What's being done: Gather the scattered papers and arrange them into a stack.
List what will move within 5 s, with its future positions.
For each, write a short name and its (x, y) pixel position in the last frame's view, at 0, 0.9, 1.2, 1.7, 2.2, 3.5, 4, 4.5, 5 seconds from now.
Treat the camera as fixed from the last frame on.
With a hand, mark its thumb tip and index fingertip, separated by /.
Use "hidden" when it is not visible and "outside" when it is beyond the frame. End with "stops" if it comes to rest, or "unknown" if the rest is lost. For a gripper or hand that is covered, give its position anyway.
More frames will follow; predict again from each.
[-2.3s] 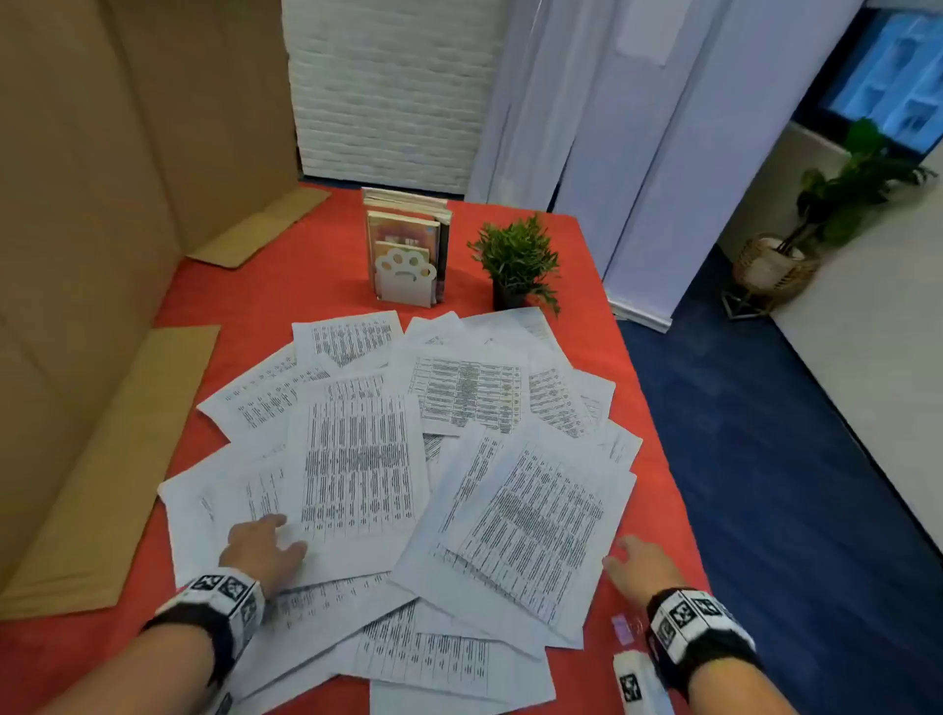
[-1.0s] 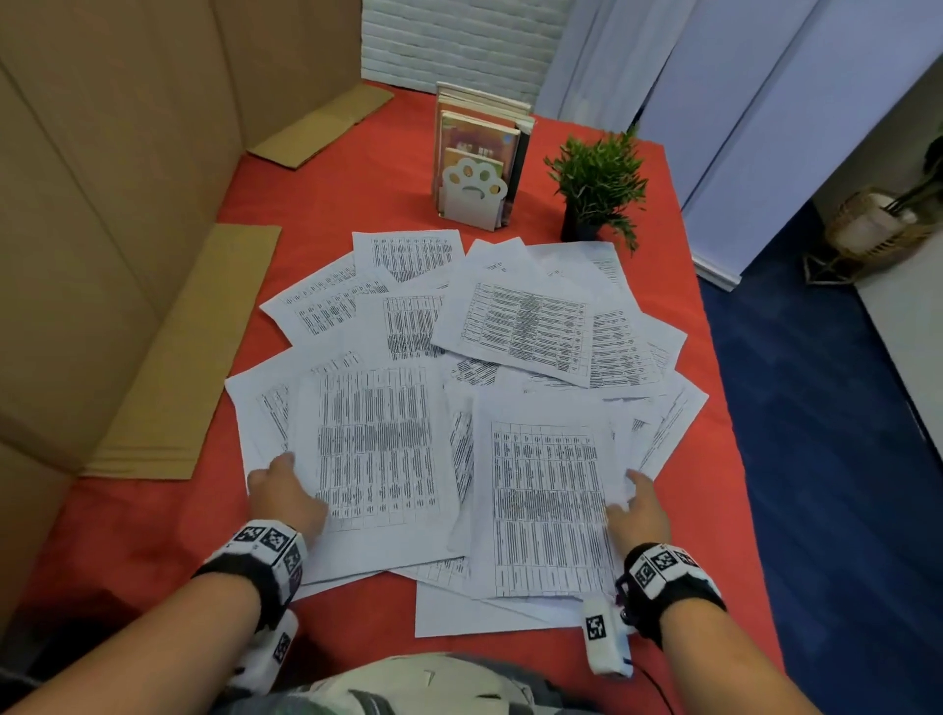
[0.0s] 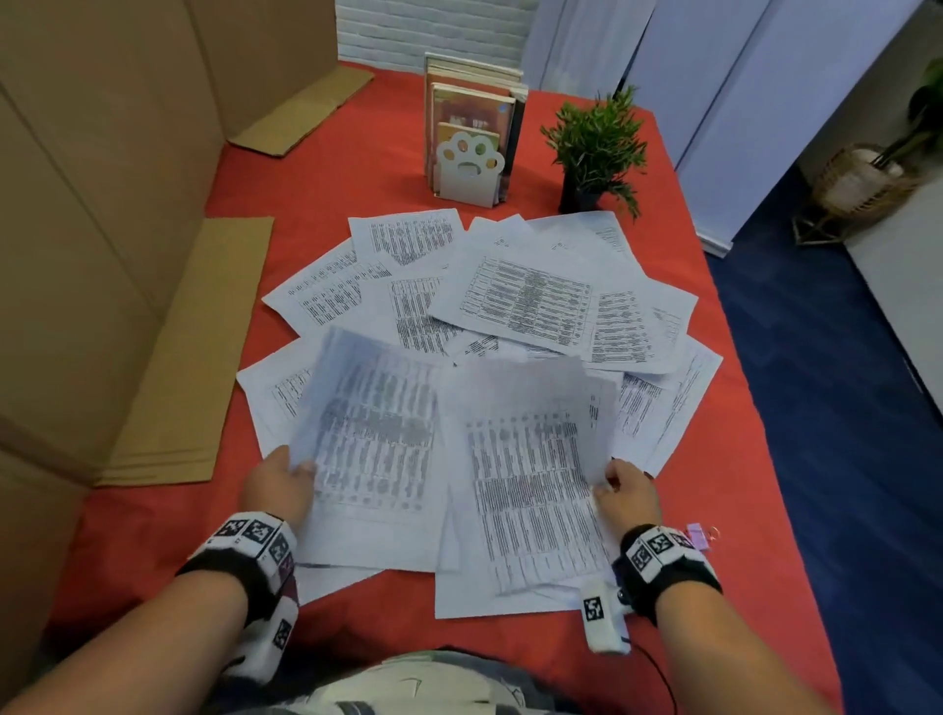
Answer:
stack of printed papers: (374, 445) (360, 435) (357, 449) (344, 427) (439, 447) (368, 510) (368, 510) (388, 459) (400, 439)
bunch of printed sheets: (530, 479) (523, 470) (520, 471) (517, 440) hidden hidden hidden hidden hidden
left hand: (308, 461)/(303, 462) (306, 460)/(290, 462) (300, 478)/(289, 474) (297, 467)/(298, 437) (389, 464)/(374, 429) (339, 403)/(327, 409) (317, 445)/(312, 467) (315, 470)/(294, 440) (331, 454)/(336, 418)
right hand: (606, 486)/(597, 484) (596, 472)/(603, 428) (594, 471)/(584, 459) (587, 452)/(576, 436) (517, 430)/(497, 434) (521, 461)/(487, 451) (542, 448)/(540, 410) (496, 468)/(491, 430) (480, 465)/(477, 432)

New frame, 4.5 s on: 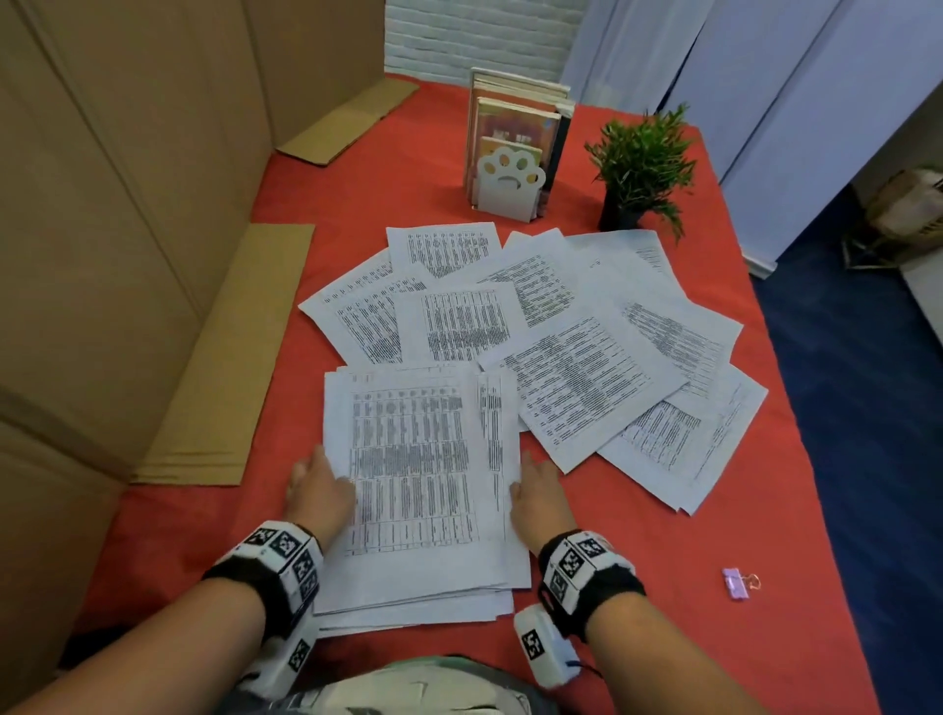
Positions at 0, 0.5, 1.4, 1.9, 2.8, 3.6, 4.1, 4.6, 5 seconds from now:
stack of printed papers: (420, 486) (435, 470) (501, 434) (494, 432) (430, 354) (408, 347) (327, 405) (391, 291) (536, 325)
left hand: (341, 483)/(322, 451) (359, 469)/(366, 434) (401, 323)/(400, 327) (418, 415)/(393, 352) (395, 391)/(386, 390) (383, 375)/(366, 380) (299, 449)/(292, 445) (323, 363)/(331, 354) (511, 357)/(490, 345)
right hand: (524, 494)/(520, 453) (508, 491)/(506, 455) (591, 412)/(590, 329) (560, 441)/(568, 411) (686, 395)/(708, 377) (623, 390)/(611, 352) (559, 442)/(552, 391) (480, 420)/(509, 389) (586, 409)/(596, 377)

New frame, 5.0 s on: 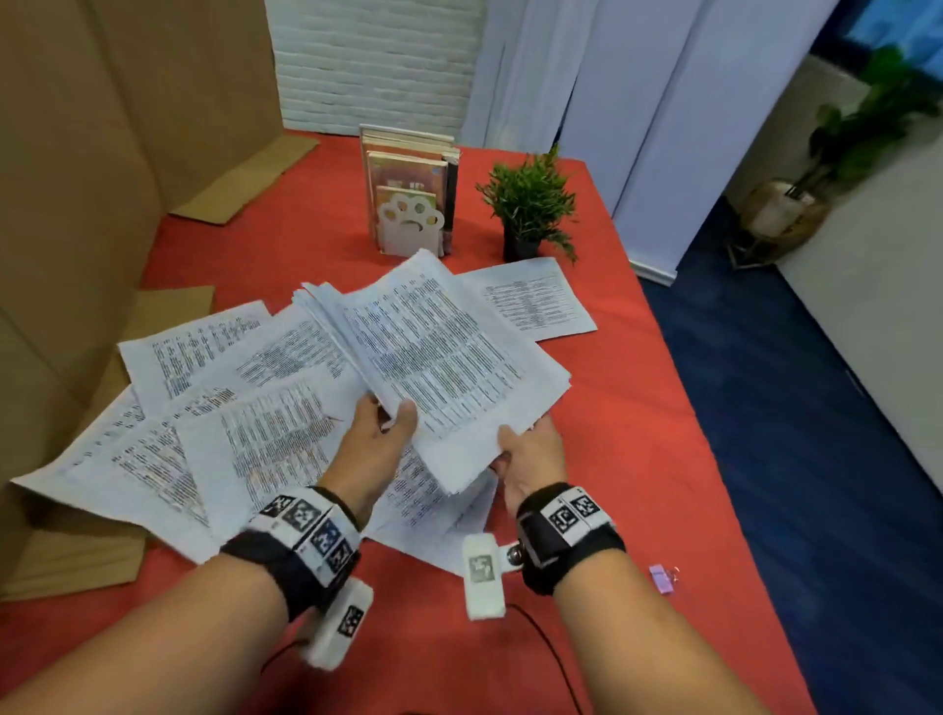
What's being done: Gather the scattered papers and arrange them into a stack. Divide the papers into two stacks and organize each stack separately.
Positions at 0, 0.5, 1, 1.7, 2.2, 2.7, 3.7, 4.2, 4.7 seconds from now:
stack of printed papers: (439, 361) (625, 413) (614, 412) stops
stack of printed papers: (439, 437) (439, 437) (419, 467) (450, 408) (421, 425) (392, 493) (467, 479) (504, 468) (401, 514)
bunch of printed sheets: (265, 442) (265, 442) (265, 442) (300, 482) (268, 506) (307, 592) (292, 558) (248, 496) hidden
left hand: (409, 398)/(393, 387) (357, 479)/(358, 454) (338, 514)/(341, 505) (259, 528)/(246, 480) (192, 539)/(222, 490) (296, 521)/(291, 492) (215, 548)/(177, 491) (163, 514)/(159, 521) (317, 490)/(303, 480)
right hand: (496, 435)/(503, 403) (661, 461)/(659, 467) (527, 488)/(545, 487) (512, 415)/(515, 424) (492, 417)/(481, 419) (458, 426)/(449, 428) (529, 470)/(524, 460) (567, 437)/(561, 425) (469, 486)/(464, 478)

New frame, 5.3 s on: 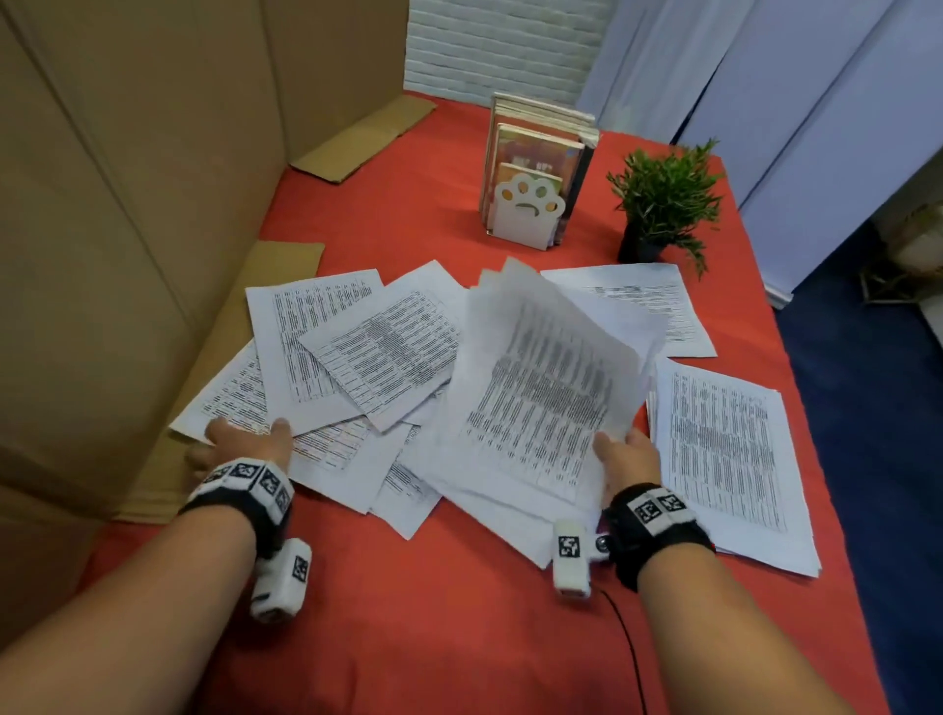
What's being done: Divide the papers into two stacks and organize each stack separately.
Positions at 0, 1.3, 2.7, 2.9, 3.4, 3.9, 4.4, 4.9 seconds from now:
stack of printed papers: (542, 398) (533, 460) (538, 442) (541, 428) (535, 429) (541, 431) (574, 424) (445, 488)
bunch of printed sheets: (386, 346) (378, 438) (356, 441) (370, 462) (397, 524) (396, 529) (322, 488) hidden
left hand: (285, 426)/(220, 427) (290, 425)/(288, 397) (315, 474)/(312, 454) (302, 490)/(324, 460) (339, 564)/(304, 474) (341, 540)/(329, 474) (259, 498)/(216, 404) (390, 478)/(347, 425)
right hand: (595, 438)/(594, 426) (607, 474)/(612, 470) (585, 476)/(586, 471) (597, 459)/(602, 460) (596, 462)/(596, 464) (612, 472)/(607, 465) (624, 474)/(633, 435) (542, 459)/(530, 432)

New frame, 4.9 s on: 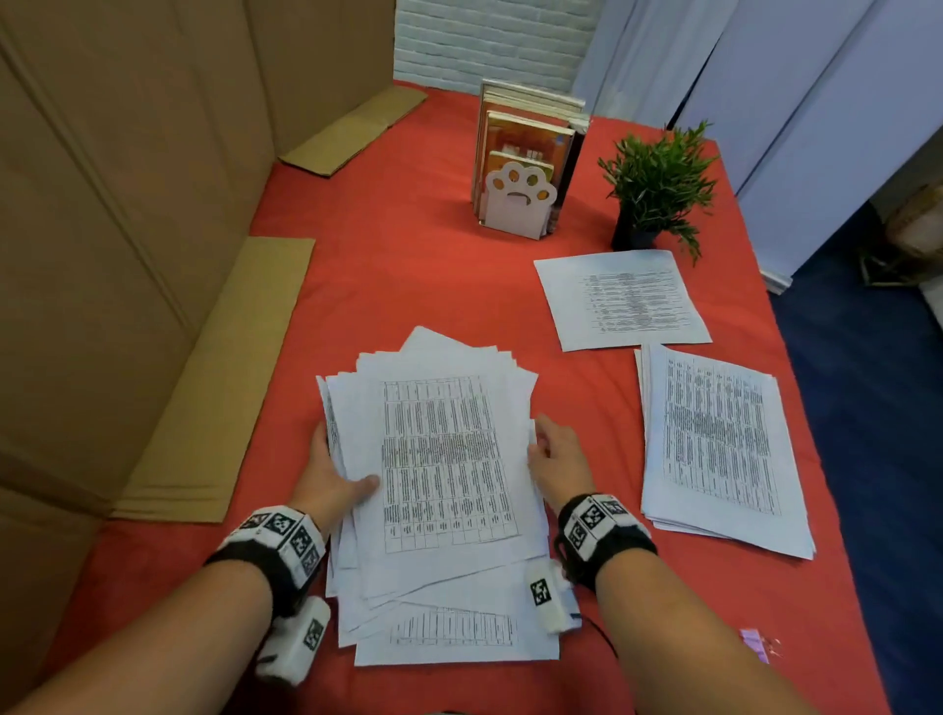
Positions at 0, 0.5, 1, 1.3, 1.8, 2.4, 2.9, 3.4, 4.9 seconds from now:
stack of printed papers: (439, 479) (443, 479) (442, 480) (445, 493) (452, 494) (471, 501) (496, 497) (471, 501) (446, 531)
single printed sheet: (622, 299) (622, 299) (602, 298) (472, 355) (460, 475) hidden hidden hidden hidden
left hand: (384, 470)/(340, 419) (381, 484)/(343, 427) (380, 483)/(348, 426) (368, 476)/(305, 418) (359, 493)/(359, 460) (375, 477)/(379, 481) (380, 518)/(386, 522) (327, 477)/(328, 467) (396, 494)/(371, 436)
right hand: (535, 449)/(524, 422) (555, 389)/(554, 355) (563, 368)/(562, 337) (524, 452)/(506, 445) (576, 521)/(553, 500) (555, 534)/(556, 522) (582, 527)/(577, 525) (577, 528)/(573, 493) (529, 531)/(535, 488)

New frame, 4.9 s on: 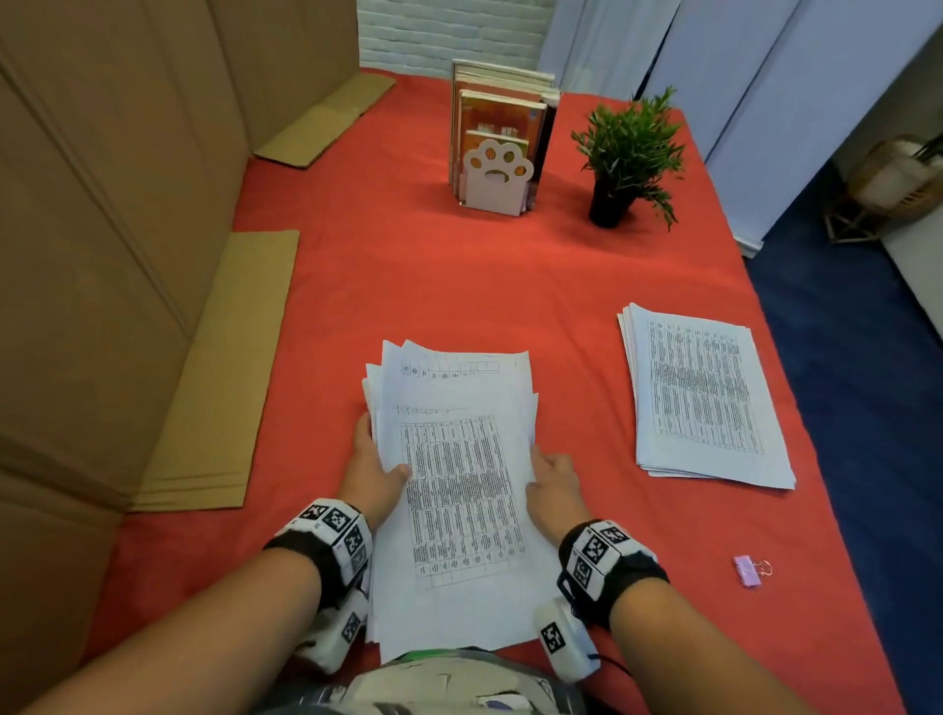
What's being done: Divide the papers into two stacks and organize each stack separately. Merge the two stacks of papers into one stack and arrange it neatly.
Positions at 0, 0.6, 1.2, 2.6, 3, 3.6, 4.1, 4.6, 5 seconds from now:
stack of printed papers: (457, 494) (499, 320) (497, 387) (498, 383) (492, 385) (487, 376) (499, 370) (520, 404) (544, 469)
left hand: (407, 462)/(378, 411) (422, 357)/(389, 310) (403, 275)/(382, 275) (409, 270)/(371, 264) (414, 324)/(359, 291) (408, 381)/(400, 319) (430, 385)/(435, 348) (476, 422)/(466, 392) (503, 477)/(482, 451)
right hand: (535, 486)/(536, 448) (562, 377)/(569, 354) (543, 428)/(546, 374) (537, 414)/(539, 374) (540, 419)/(545, 373) (584, 355)/(579, 293) (551, 394)/(566, 349) (607, 431)/(599, 429) (740, 444)/(741, 423)

